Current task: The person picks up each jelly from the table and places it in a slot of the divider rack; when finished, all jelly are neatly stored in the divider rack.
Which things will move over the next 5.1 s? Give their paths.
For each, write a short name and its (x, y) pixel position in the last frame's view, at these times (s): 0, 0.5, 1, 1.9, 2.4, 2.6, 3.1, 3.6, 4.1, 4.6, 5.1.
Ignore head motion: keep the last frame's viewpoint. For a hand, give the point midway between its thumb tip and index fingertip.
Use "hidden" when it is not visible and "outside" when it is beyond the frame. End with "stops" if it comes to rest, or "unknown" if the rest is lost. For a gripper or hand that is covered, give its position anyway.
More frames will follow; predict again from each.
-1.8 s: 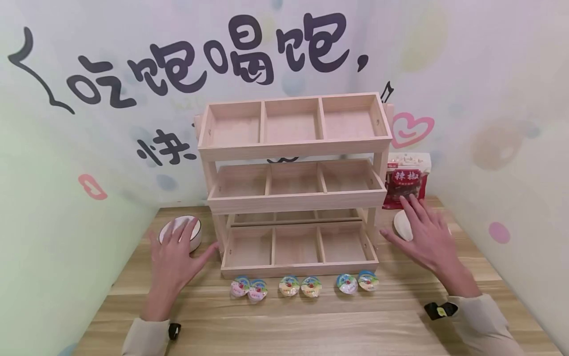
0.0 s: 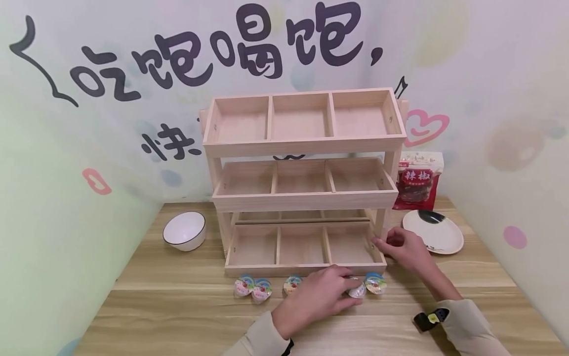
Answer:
white jelly cup: (357, 290) (355, 291) (353, 289) (342, 246) (339, 249) stops
yellow jelly cup: (375, 283) (375, 283) (375, 283) (375, 283) (375, 283) (375, 283) (375, 283) (375, 283) (380, 292) (379, 295) (376, 296)
left hand: (362, 292) (356, 296) (360, 288) (346, 248) (339, 253) (340, 253) (345, 253) (380, 285) (381, 301) stops

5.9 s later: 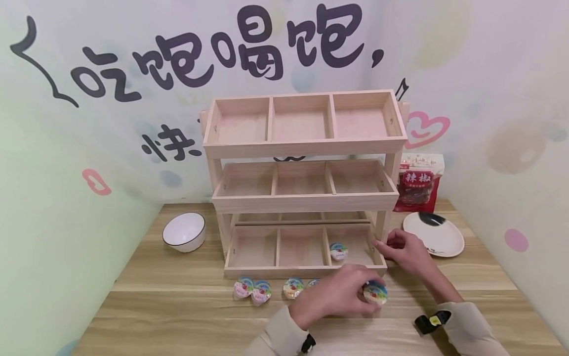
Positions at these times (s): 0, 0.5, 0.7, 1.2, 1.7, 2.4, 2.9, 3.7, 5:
yellow jelly cup: (375, 293) (361, 249) (360, 246) (358, 246) stops
left hand: (380, 295) (366, 253) (365, 251) (363, 250) (361, 252) (359, 252) (349, 245) (325, 284) (326, 293)

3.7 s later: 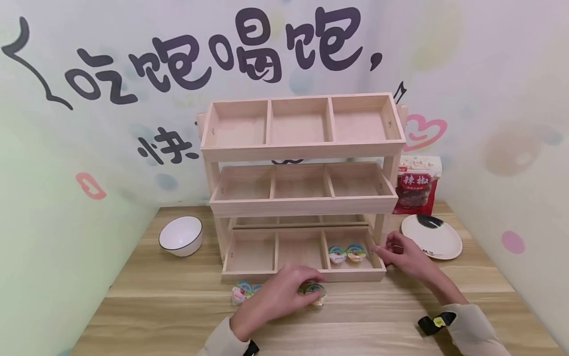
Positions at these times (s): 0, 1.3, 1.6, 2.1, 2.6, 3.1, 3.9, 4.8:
yellow jelly cup: (315, 293) (320, 295) (318, 281) (311, 254) (313, 254) stops
left hand: (324, 288) (326, 297) (325, 282) (317, 256) (320, 257) (321, 259) (319, 258) (299, 289)

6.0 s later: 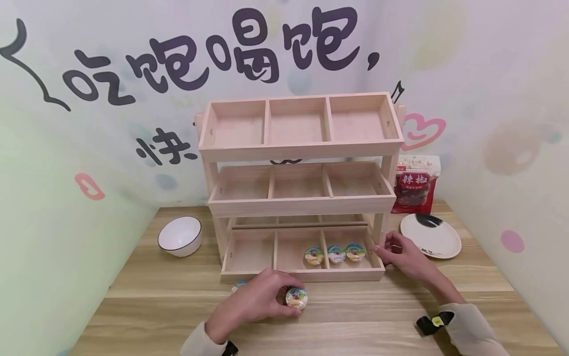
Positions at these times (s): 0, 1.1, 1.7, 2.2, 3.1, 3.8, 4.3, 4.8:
yellow jelly cup: (296, 299) (295, 258) stops
left hand: (302, 301) (299, 259) (299, 258) (299, 260) (291, 261) (268, 292) (268, 296) (269, 299)

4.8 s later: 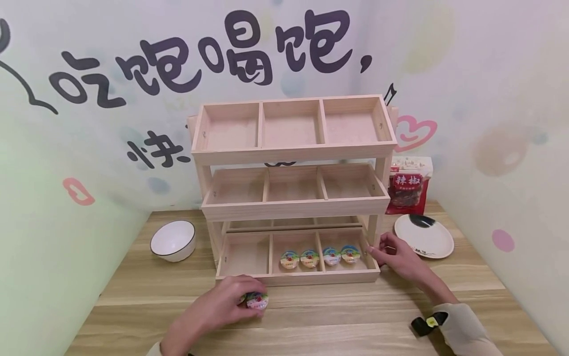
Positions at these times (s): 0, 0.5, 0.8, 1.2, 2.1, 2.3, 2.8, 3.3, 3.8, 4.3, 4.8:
pink jelly cup: (257, 301) (260, 287) (258, 278) (260, 265) stops
left hand: (265, 303) (267, 290) (264, 279) (266, 265) (264, 261) (264, 262) (264, 263) (263, 262) (263, 263) (259, 259) (240, 279)

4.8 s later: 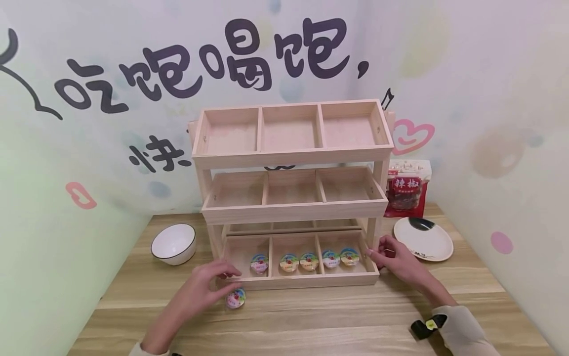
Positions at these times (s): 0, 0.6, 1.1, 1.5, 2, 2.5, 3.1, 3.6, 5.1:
pink jelly cup: (236, 298) (236, 297) (238, 304) (239, 305) (242, 299) (237, 263) (243, 251) (241, 257) (239, 265)
left hand: (240, 281) (235, 299) (242, 304) (245, 305) (249, 301) (244, 263) (249, 249) (248, 256) (247, 265)

